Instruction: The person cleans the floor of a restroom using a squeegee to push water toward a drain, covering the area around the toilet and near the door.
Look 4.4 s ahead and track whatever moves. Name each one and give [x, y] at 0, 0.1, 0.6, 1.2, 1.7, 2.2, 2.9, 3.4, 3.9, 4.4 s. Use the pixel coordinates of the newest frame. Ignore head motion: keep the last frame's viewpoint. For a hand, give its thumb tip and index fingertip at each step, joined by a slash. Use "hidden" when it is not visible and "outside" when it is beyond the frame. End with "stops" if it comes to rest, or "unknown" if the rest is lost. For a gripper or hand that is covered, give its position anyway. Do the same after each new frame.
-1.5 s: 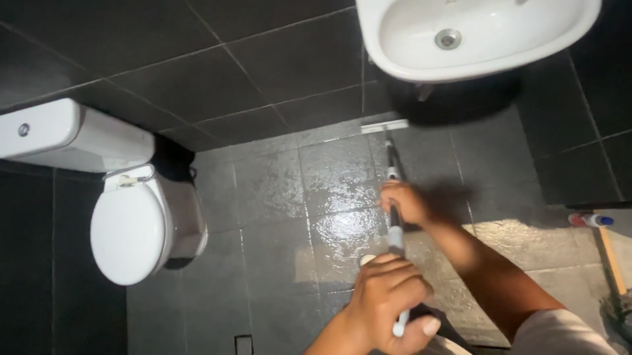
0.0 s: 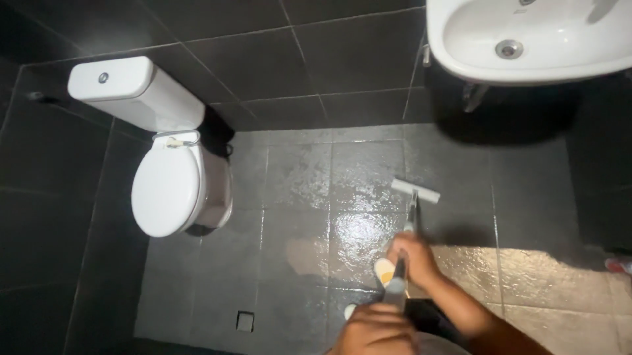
long-handled grey and white floor squeegee: [402, 261] [407, 249] [414, 273] [415, 305] [409, 297] [458, 296] [505, 259] [548, 268] [583, 282] [602, 282]
left hand: [417, 346]/[407, 346] [420, 354]/[412, 339] outside outside outside outside [556, 352]/outside outside outside outside
right hand: [396, 244]/[400, 250] [401, 229]/[403, 236] [413, 254]/[413, 262] [412, 277]/[410, 282] [403, 257]/[406, 263] [438, 265]/[443, 271] [468, 239]/[473, 246] [501, 243]/[508, 248] [521, 260]/[531, 267] [541, 257]/[548, 261]

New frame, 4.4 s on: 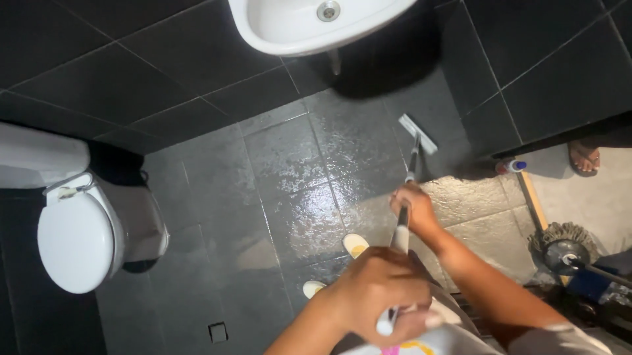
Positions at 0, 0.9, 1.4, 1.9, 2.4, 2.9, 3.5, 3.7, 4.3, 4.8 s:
long-handled grey and white floor squeegee: [405, 210] [330, 203] [289, 252] [275, 238] [239, 276] outside outside outside outside outside
left hand: [428, 310]/[409, 307] [341, 290]/[324, 296] outside [291, 335]/[277, 349] outside outside outside outside outside outside
right hand: [395, 195]/[400, 197] [330, 192]/[336, 195] [295, 237]/[304, 239] [284, 221]/[288, 223] [253, 255]/[257, 257] [252, 325]/[253, 323] outside/[256, 354] [236, 351]/[238, 349] outside outside

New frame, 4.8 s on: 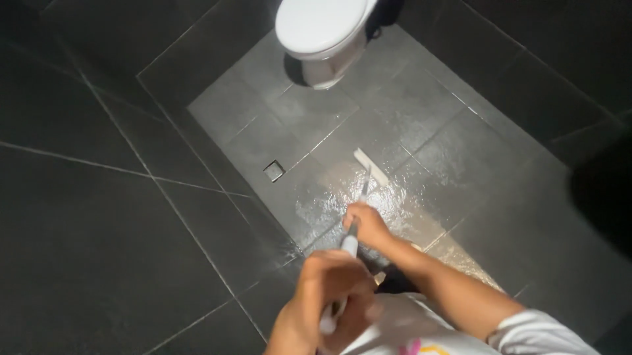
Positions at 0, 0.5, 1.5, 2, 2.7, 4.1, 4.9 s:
long-handled grey and white floor squeegee: [354, 225] [357, 191] [348, 244] [336, 221] [320, 246] [337, 258] [400, 352]
left hand: [379, 305]/[361, 302] [388, 262]/[386, 249] [400, 317]/[387, 313] [387, 276]/[384, 269] [383, 293]/[380, 296] [407, 303]/[408, 304] outside
right hand: [347, 221]/[352, 224] [346, 197]/[349, 195] [344, 253]/[347, 249] [332, 226]/[330, 228] [319, 249]/[318, 250] [333, 253]/[333, 254] [385, 323]/[384, 322]

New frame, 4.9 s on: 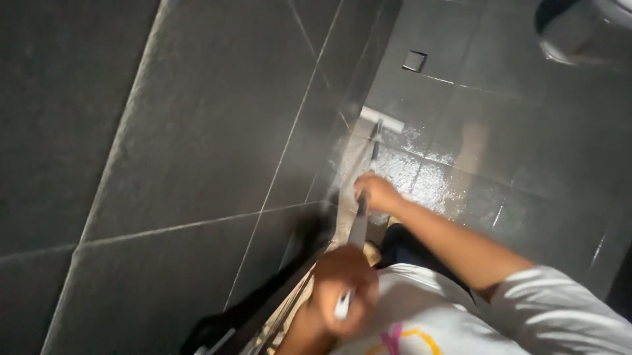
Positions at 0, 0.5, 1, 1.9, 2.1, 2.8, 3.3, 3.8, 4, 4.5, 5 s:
long-handled grey and white floor squeegee: [363, 202] [365, 234] [346, 274] [386, 242] [369, 289] [457, 299] [530, 274] [593, 341] [617, 311] outside outside
left hand: [370, 286]/[366, 288] [379, 350]/[369, 350] outside outside outside outside outside outside outside outside outside
right hand: [360, 200]/[361, 198] [359, 222]/[363, 222] [347, 260]/[348, 258] [381, 226]/[384, 227] [368, 268]/[370, 268] [431, 273]/[433, 274] [480, 244]/[486, 247] [522, 298]/[529, 300] [543, 269]/[552, 274] [579, 310]/[585, 318] [598, 337]/[604, 348]

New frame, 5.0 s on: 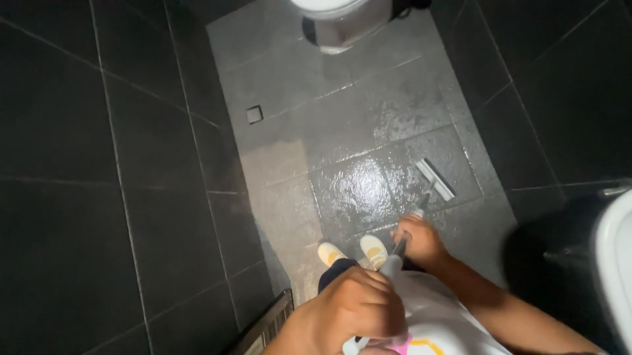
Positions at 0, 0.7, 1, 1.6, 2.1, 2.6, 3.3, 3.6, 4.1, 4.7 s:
long-handled grey and white floor squeegee: [404, 241] [376, 185] [394, 129] [437, 39] [433, 13] [418, 4] outside outside outside outside
left hand: [396, 354]/[394, 336] [345, 247]/[340, 240] [371, 168]/[366, 170] [482, 50]/[469, 62] outside/[454, 17] outside outside outside outside outside
right hand: [394, 230]/[402, 235] [376, 184]/[379, 188] [388, 138]/[394, 141] [411, 72]/[415, 72] [407, 42]/[414, 47] [398, 40]/[405, 43] [386, 8]/[391, 8] outside outside outside

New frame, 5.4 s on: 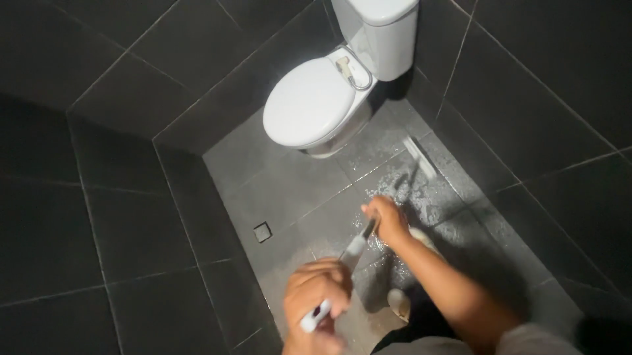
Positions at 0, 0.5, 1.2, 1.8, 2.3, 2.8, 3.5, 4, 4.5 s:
long-handled grey and white floor squeegee: [371, 224] [380, 252] [402, 250] [401, 204] [336, 305] [364, 309] outside outside outside
left hand: [345, 327]/[343, 302] outside/[347, 341] [309, 334]/[355, 304] [412, 299]/[404, 256] outside outside outside outside outside
right hand: [368, 205]/[375, 210] [378, 228]/[384, 231] [403, 229]/[401, 228] [385, 181]/[394, 190] [322, 275]/[326, 283] [358, 302]/[372, 299] outside outside outside

